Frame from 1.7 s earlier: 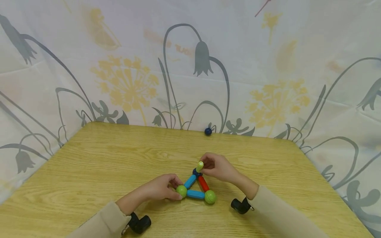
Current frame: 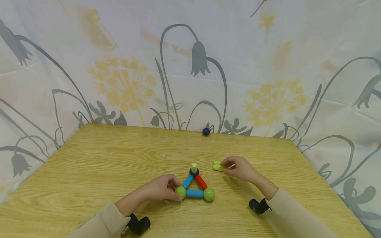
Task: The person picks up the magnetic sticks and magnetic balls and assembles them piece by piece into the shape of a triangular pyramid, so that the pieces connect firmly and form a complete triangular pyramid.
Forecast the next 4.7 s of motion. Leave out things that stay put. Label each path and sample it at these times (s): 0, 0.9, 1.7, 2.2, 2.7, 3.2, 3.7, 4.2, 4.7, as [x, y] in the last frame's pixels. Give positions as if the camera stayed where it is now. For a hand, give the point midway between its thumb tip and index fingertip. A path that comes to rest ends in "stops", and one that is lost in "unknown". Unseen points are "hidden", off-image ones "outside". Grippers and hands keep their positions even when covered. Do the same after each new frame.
lime green magnetic stick: [195, 167] [195, 167] [195, 167] [195, 167] [188, 178] [187, 181] [187, 184] stops
lime green magnetic stick: [220, 168] [219, 174] [210, 180] [204, 182] [208, 182] [207, 181] [199, 173] stops
lime green magnetic stick: [218, 163] [218, 163] [218, 163] [218, 163] [218, 163] [220, 163] [220, 164] [219, 169] [219, 173]
left hand: [182, 192] [182, 192] [182, 194] [183, 195] [184, 186] [186, 185] [186, 191] stops
right hand: [223, 169] [220, 173] [213, 179] [206, 184] [211, 182] [220, 166] [222, 164] [221, 167] [219, 172]

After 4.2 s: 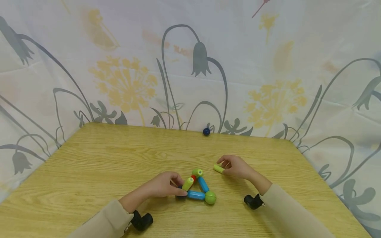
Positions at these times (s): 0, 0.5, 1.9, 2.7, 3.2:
lime green magnetic stick: [220, 169] [219, 173] [207, 188] stops
dark blue magnetic ball: [207, 132] [207, 132] [207, 132] [207, 132] [213, 142]
right hand: [221, 168] [220, 172] [216, 167] [208, 134] [211, 144]

